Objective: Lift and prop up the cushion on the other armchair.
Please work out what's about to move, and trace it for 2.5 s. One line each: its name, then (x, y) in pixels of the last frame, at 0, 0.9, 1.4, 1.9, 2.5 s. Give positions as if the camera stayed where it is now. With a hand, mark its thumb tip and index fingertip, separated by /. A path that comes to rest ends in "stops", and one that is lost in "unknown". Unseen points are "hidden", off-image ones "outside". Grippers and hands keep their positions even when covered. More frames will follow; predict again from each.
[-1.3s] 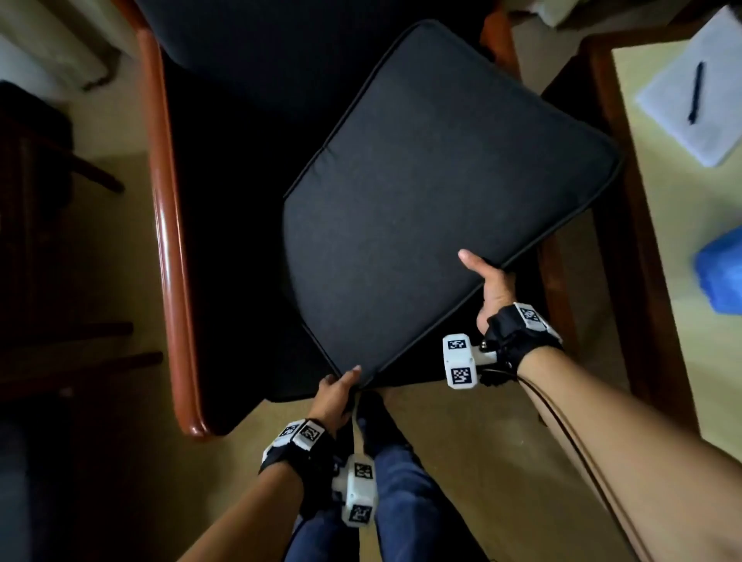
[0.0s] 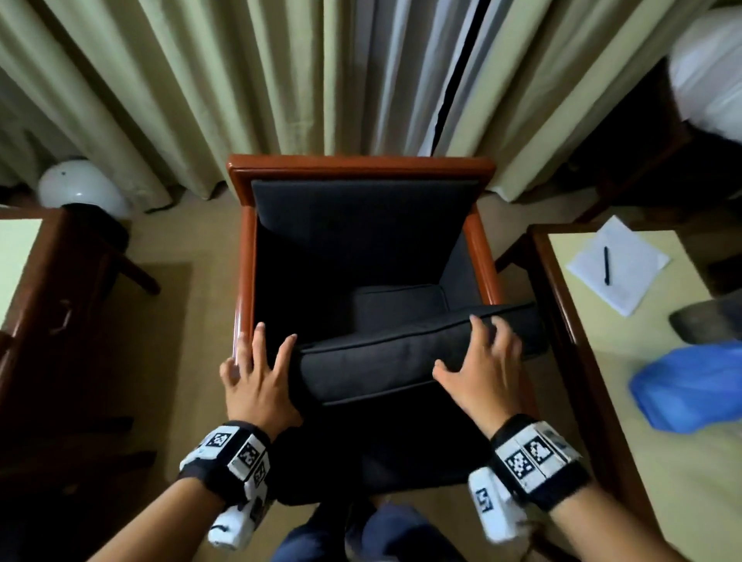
dark gray cushion: (400, 377) (384, 288) (380, 256) (375, 219) (380, 215)
left hand: (302, 442)/(289, 354) (299, 321)/(286, 279) (298, 261)/(295, 229) (302, 226)/(291, 178) (284, 196)/(261, 197)
right hand: (435, 363)/(469, 324) (472, 286)/(458, 262) (448, 258)/(437, 234) (426, 227)/(417, 185) (468, 203)/(489, 204)

